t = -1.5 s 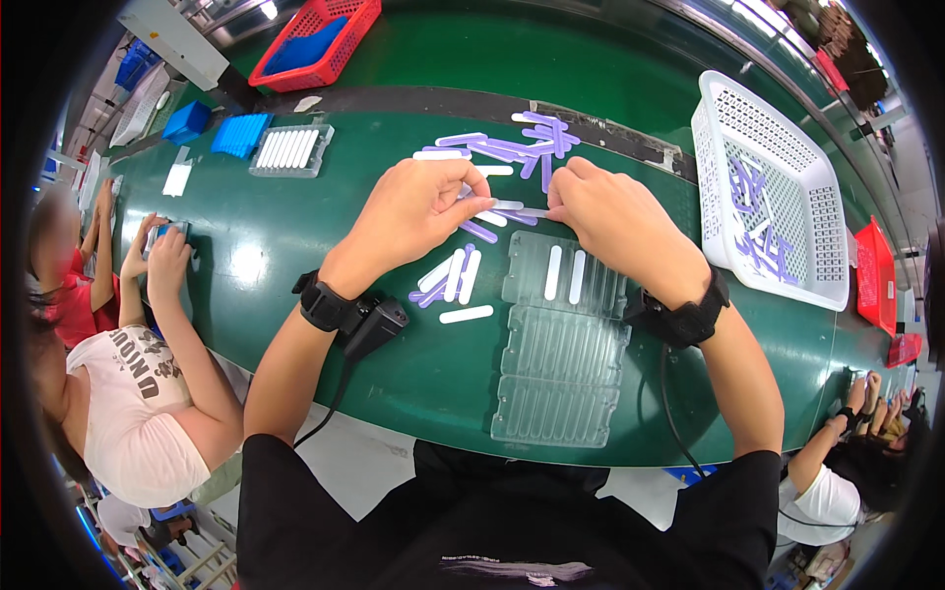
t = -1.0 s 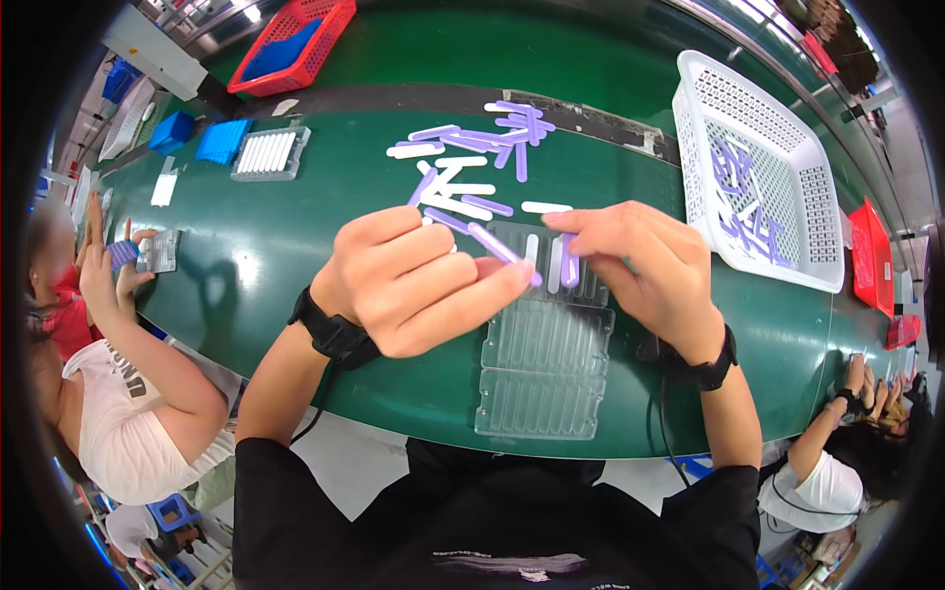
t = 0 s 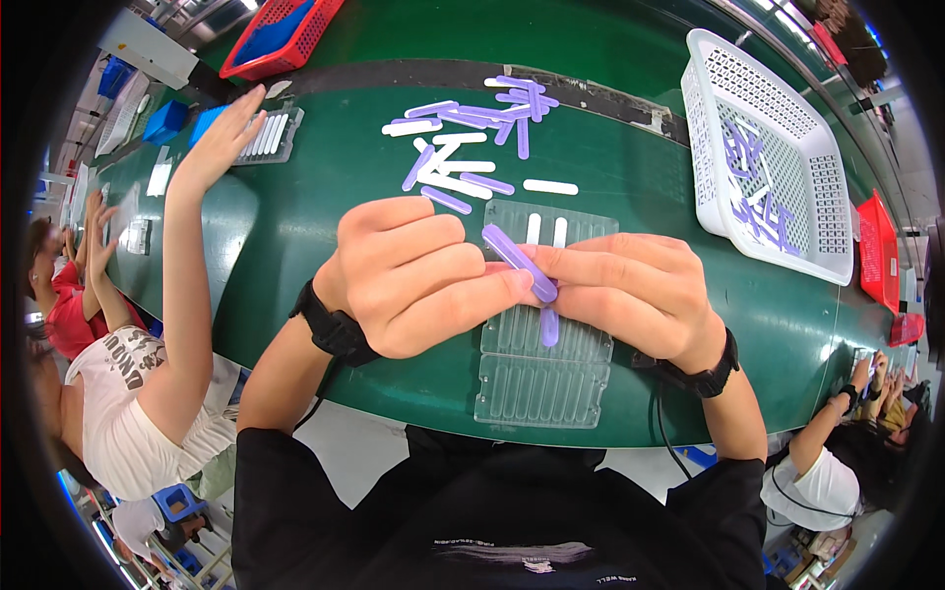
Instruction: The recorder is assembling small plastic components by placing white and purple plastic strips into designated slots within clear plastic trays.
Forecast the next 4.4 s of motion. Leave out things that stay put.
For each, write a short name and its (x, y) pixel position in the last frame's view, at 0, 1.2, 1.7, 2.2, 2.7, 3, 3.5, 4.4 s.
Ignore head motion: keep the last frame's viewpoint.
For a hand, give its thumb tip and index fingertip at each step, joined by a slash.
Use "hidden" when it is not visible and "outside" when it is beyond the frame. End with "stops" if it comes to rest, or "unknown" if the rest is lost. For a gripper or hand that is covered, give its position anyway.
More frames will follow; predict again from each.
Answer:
white and purple strip: (518, 263) (509, 223) (503, 237) (481, 232) stops
white and purple strip: (549, 317) (575, 217) (573, 240) (552, 240) stops
white and purple strip: hidden hidden hidden hidden (494, 186) (485, 193) (429, 151) (477, 193)
white and purple strip: (551, 187) (551, 187) (551, 187) (551, 187) (542, 189) (544, 195) (555, 173) (573, 213)
left hand: (509, 282)/(524, 266) (507, 239)/(487, 203) (469, 279)/(493, 254) (448, 272)/(475, 258) (489, 186)/(481, 178) (470, 188)/(464, 178) (464, 194)/(448, 181) (470, 190)/(458, 182)
right hand: (564, 304)/(570, 294) (577, 231)/(585, 211) (607, 280)/(592, 267) (578, 227)/(586, 223) (560, 182)/(574, 181) (560, 189)/(575, 186) (578, 185)/(568, 170) (587, 200)/(585, 189)

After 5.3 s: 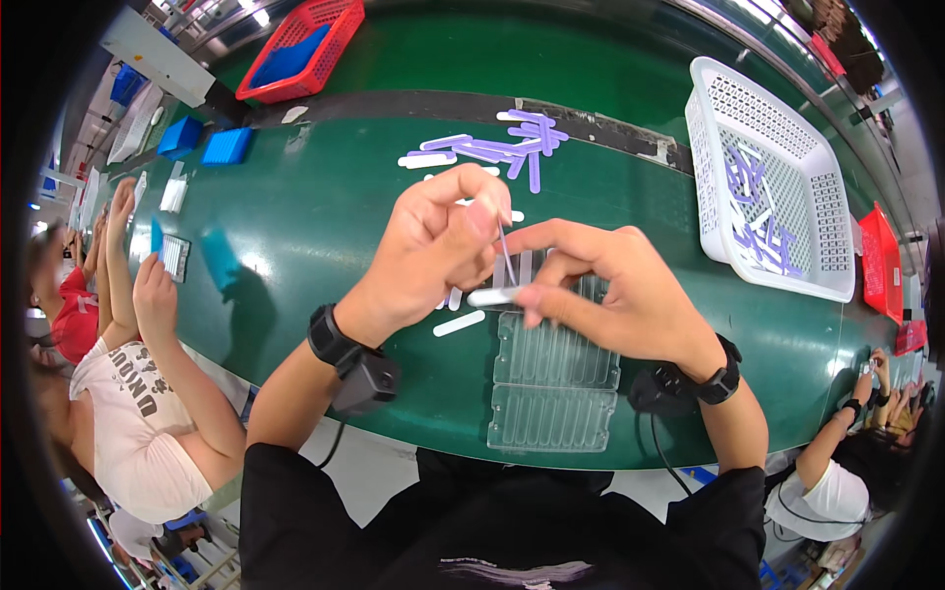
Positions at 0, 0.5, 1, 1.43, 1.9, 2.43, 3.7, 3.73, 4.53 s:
white and purple strip: (505, 254) (505, 248) (519, 245) (558, 248) (532, 253) (512, 249) (533, 287) stops
white and purple strip: (498, 296) (545, 265) (562, 254) (548, 223) (577, 270) (586, 283) (572, 291) stops
white and purple strip: (534, 173) (534, 173) (534, 173) (534, 173) (534, 173) (534, 173) (534, 173) (534, 173) (568, 216)
left hand: (479, 205)/(501, 223) (515, 314)/(498, 277) (527, 321)/(534, 290) (517, 258)/(521, 241) (498, 242)/(493, 235) (510, 273)/(476, 298) (497, 261)/(495, 233) (485, 241)/(480, 217) (459, 229)/(488, 225)
right hand: (524, 294)/(512, 254) (565, 281)/(539, 245) (572, 286)/(544, 242) (596, 243)/(577, 214) (617, 289)/(612, 292) (589, 255)/(596, 253) (581, 272)/(579, 253) (570, 248)/(575, 234) (601, 216)/(607, 213)

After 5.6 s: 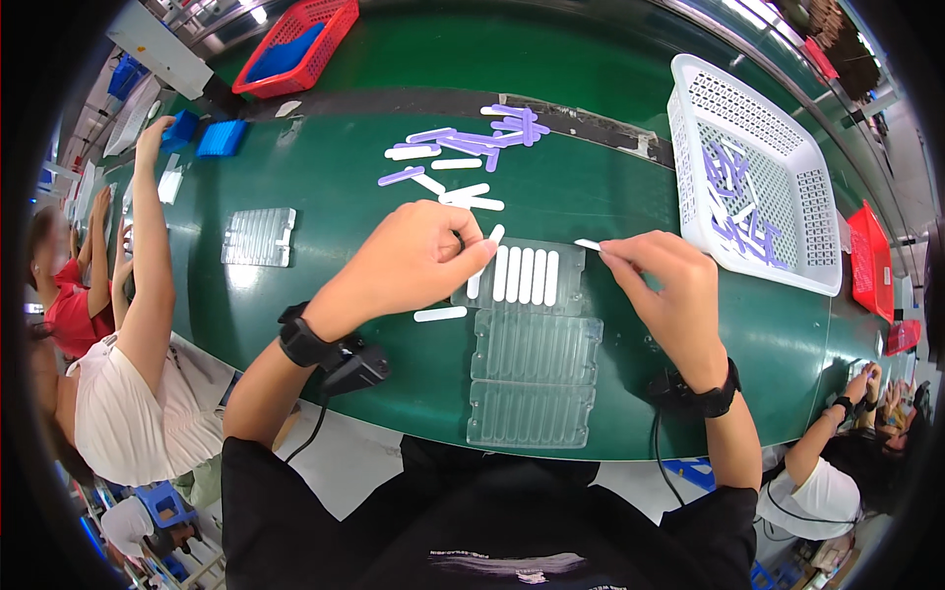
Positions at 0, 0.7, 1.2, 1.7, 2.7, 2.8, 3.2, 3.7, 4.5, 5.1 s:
clear slotted plastic tray: (523, 276) (523, 276) (522, 273) (443, 197) (288, 136) stops
clear slotted plastic tray: (258, 237) (258, 237) (258, 237) (258, 237) (406, 362) (417, 357) (453, 348) (474, 343) (569, 275) (563, 253)
clear slotted plastic tray: (536, 347) (536, 347) (536, 347) (536, 347) (536, 347) (536, 347) (571, 339) (593, 329) (553, 350) (541, 325)
clear slotted plastic tray: (530, 414) (530, 414) (530, 414) (530, 414) (530, 414) (530, 414) (556, 419) (582, 398) (538, 415) (528, 392)
white and purple strip: (474, 282) (474, 282) (475, 268) (386, 194) hidden hidden hidden hidden hidden hidden
white and purple strip: (539, 277) (539, 277) (542, 274) (472, 201) hidden hidden hidden hidden hidden hidden
white and purple strip: (512, 274) (512, 274) (516, 271) (437, 197) hidden hidden hidden hidden hidden hidden
white and purple strip: (551, 279) (551, 279) (553, 276) (482, 204) hidden hidden hidden hidden hidden hidden
white and purple strip: (492, 242) (491, 267) (492, 268) (418, 193) hidden hidden hidden hidden hidden hidden
white and purple strip: (591, 245) (564, 276) (563, 280) (486, 208) hidden hidden hidden hidden hidden hidden
left hand: (489, 250)/(466, 263) (457, 313)/(482, 285) (468, 306)/(477, 224) (391, 250)/(360, 170) (465, 422)/(439, 370) (476, 414)/(448, 364) (509, 396)/(486, 351) (480, 382)/(496, 341) (557, 308)/(583, 282) (476, 138)/(475, 125)
right hand: (607, 262)/(605, 254) (581, 330)/(572, 292) (603, 317)/(577, 236) (495, 239)/(494, 163) (378, 181)/(379, 118) (478, 252)/(454, 171) (590, 461)/(573, 333) (620, 432)/(596, 335) (578, 445)/(553, 384) (566, 181)/(563, 187)

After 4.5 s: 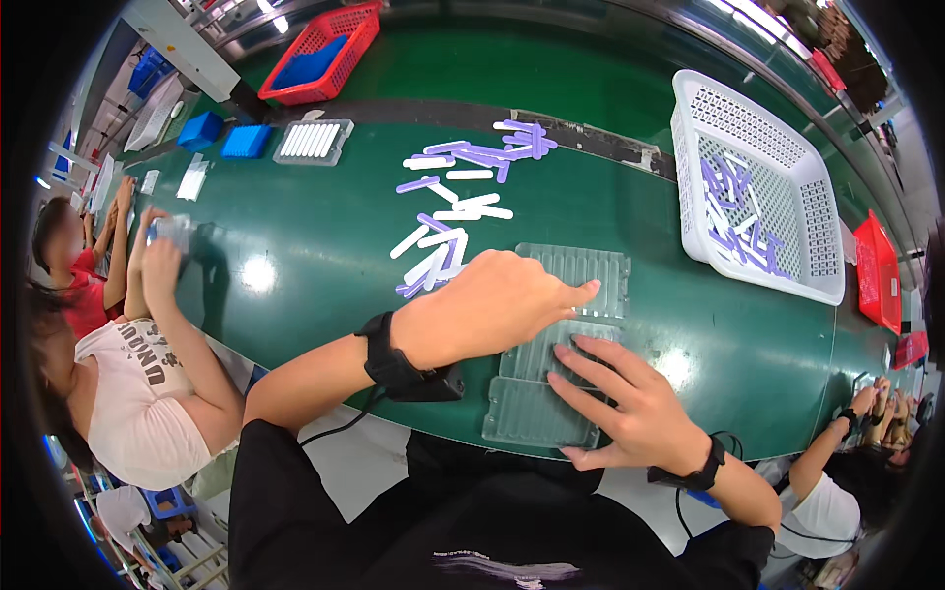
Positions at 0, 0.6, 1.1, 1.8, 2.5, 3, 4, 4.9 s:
clear slotted plastic tray: (573, 280) (567, 259) stops
clear slotted plastic tray: (558, 354) (545, 327) stops
clear slotted plastic tray: (540, 414) (531, 391) stops
white and purple strip: hidden hidden (503, 164) (507, 126) (545, 221) (537, 251) (499, 225) (499, 225)
white and purple strip: hidden hidden (532, 163) (583, 182) (577, 249) (571, 261) (531, 228) (531, 228)
white and purple strip: hidden hidden hidden hidden hidden hidden (554, 190) (585, 182)
left hand: (562, 313)/(588, 289) (489, 151)/(489, 139) (483, 174)/(492, 156) (494, 128)/(515, 112) (533, 251)/(539, 229) (514, 313)/(524, 272) (530, 177)/(517, 169) (507, 196)/(465, 203)
right hand: (580, 448)/(556, 385) (572, 193)/(570, 199) (549, 153)/(558, 151) (599, 192)/(574, 174) (590, 295)/(580, 267) (599, 334)/(580, 287) (571, 202)/(582, 187) (587, 179)/(588, 194)

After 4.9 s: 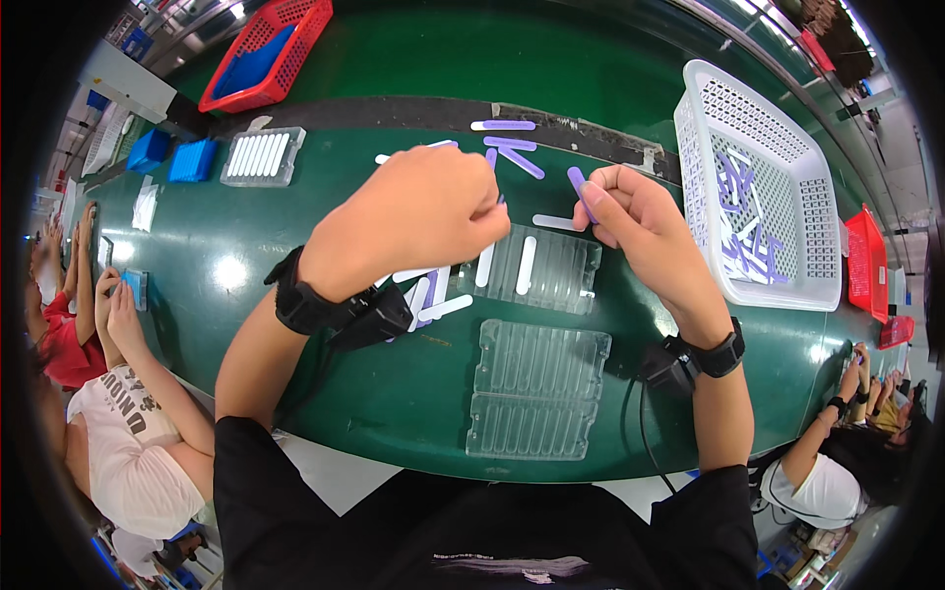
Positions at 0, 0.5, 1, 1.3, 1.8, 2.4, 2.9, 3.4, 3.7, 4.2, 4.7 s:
clear slotted plastic tray: (536, 268) (536, 268) (536, 268) (529, 268) (530, 249) stops
white and purple strip: (501, 199) (510, 248) (517, 244) (511, 263) (511, 251) stops
white and purple strip: (583, 193) (565, 247) (543, 262) (537, 273) (540, 249) stops
white and purple strip: hidden hidden hidden hidden hidden (480, 164) (478, 146) (507, 149) (535, 109) (554, 185) (556, 239)
white and purple strip: hidden hidden hidden hidden hidden hidden hidden (504, 121) (491, 77) (540, 112) (540, 112)
white and purple strip: hidden hidden hidden hidden hidden hidden hidden hidden hidden (465, 167) (496, 219)
left hand: (491, 210)/(443, 220) (515, 222)/(475, 232) (486, 297)/(501, 261) (480, 324)/(459, 320) (444, 163)/(445, 146) (455, 168)/(448, 155) (467, 172)/(472, 137) (487, 123)/(497, 117) (457, 74)/(468, 62) (478, 174)/(489, 162) (481, 254)/(489, 235)
right hand: (585, 189)/(584, 204) (568, 238)/(565, 227) (557, 324)/(551, 287) (565, 346)/(541, 309) (574, 293)/(554, 276) (492, 164)/(495, 146) (507, 156)/(510, 159) (523, 143)/(519, 147) (545, 129)/(535, 133) (569, 198)/(565, 183) (562, 287)/(555, 262)

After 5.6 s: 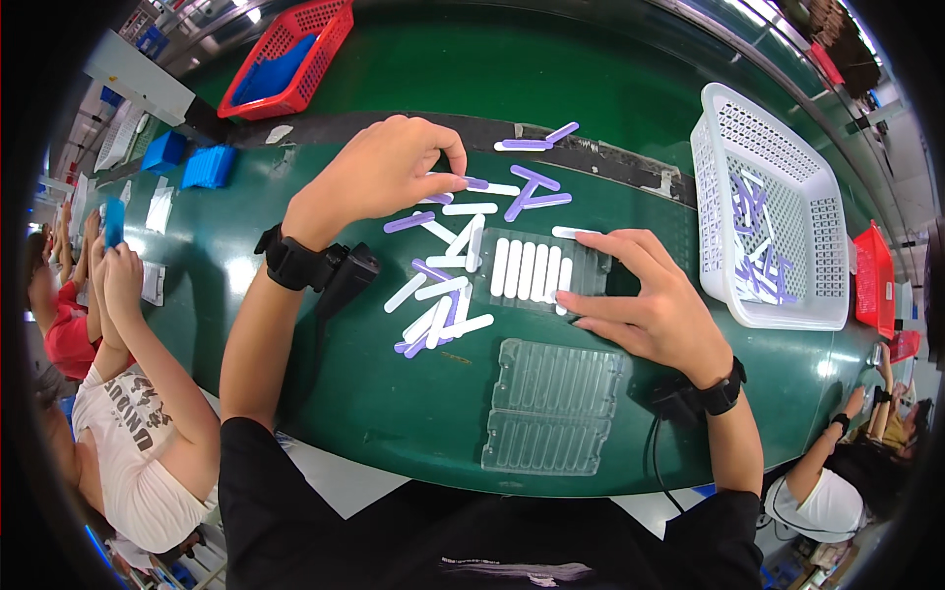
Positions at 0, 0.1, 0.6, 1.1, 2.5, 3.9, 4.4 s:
clear slotted plastic tray: (545, 274) (536, 264) (534, 260) (534, 260) (534, 260) (342, 148) (269, 163)
white and purple strip: (564, 285) (557, 271) (557, 263) (557, 263) (557, 263) hidden hidden
white and purple strip: (472, 183) (473, 181) (478, 179) (490, 179) (567, 265) hidden hidden
white and purple strip: (546, 199) (546, 199) (546, 199) (550, 207) (587, 254) hidden hidden
left hand: (455, 182)/(443, 173) (458, 184)/(444, 175) (469, 182)/(454, 177) (476, 182)/(461, 180) (539, 350)/(548, 277) (576, 227)/(514, 197) (577, 410)/(561, 391)
right hand: (594, 328)/(566, 298) (585, 318)/(559, 285) (570, 208)/(577, 192) (574, 207)/(580, 203) (598, 309)/(599, 275) (379, 176)/(365, 97) (300, 241)/(300, 174)

